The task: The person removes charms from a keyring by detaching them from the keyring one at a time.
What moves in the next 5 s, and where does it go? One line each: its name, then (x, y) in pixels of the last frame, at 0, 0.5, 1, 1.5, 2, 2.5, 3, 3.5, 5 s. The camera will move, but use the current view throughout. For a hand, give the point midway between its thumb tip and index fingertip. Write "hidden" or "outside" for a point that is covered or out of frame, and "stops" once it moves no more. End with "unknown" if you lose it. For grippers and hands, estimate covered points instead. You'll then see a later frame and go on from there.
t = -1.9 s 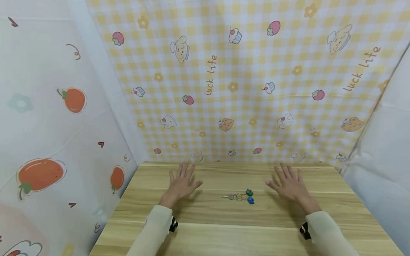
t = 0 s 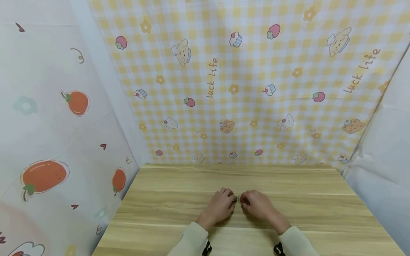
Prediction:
left hand: (234, 203) (236, 205) (234, 203) (235, 200) (238, 197) stops
right hand: (240, 206) (241, 206) (240, 204) (240, 199) (241, 196) stops

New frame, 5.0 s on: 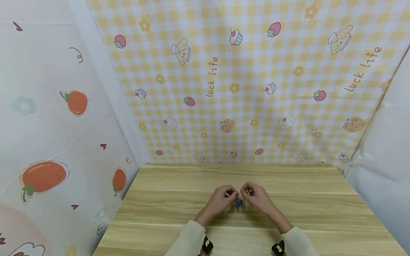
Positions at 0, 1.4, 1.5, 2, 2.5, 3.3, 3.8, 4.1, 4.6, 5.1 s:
right hand: (240, 194) (239, 198) (239, 198) (239, 199) (237, 197) stops

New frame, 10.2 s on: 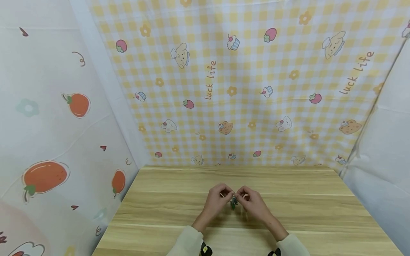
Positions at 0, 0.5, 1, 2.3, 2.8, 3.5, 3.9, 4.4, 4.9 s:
keyring with key and green charm: (233, 201) (233, 203) (233, 203) (229, 201) (228, 199) stops
blue charm: (236, 202) (235, 201) (235, 200) (239, 200) (246, 194) (263, 190) (275, 187) (290, 189) (298, 192)
left hand: (232, 195) (232, 196) (231, 196) (228, 193) (227, 192) stops
right hand: (234, 198) (234, 200) (234, 201) (241, 196) (249, 190) (267, 184) (279, 181) (292, 182) (304, 184)

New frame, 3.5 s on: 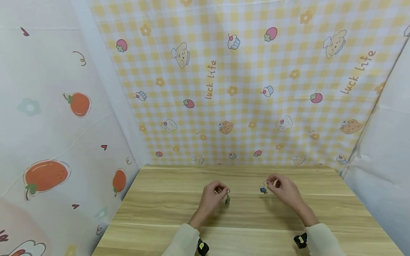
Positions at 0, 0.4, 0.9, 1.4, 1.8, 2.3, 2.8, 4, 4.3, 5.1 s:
keyring with key and green charm: (227, 197) (227, 197) (227, 197) (226, 197) (226, 198) (224, 198) (225, 198) (233, 202) (237, 203) (240, 203)
blue charm: (263, 190) (276, 187) (290, 189) (299, 192) (302, 193) stops
left hand: (227, 191) (226, 191) (225, 191) (225, 191) (224, 191) (223, 191) (223, 191) (232, 195) (235, 197) (236, 197)
right hand: (267, 184) (279, 180) (293, 182) (305, 184) (314, 186) (318, 192) (317, 192) (251, 190) (243, 197) (240, 202)

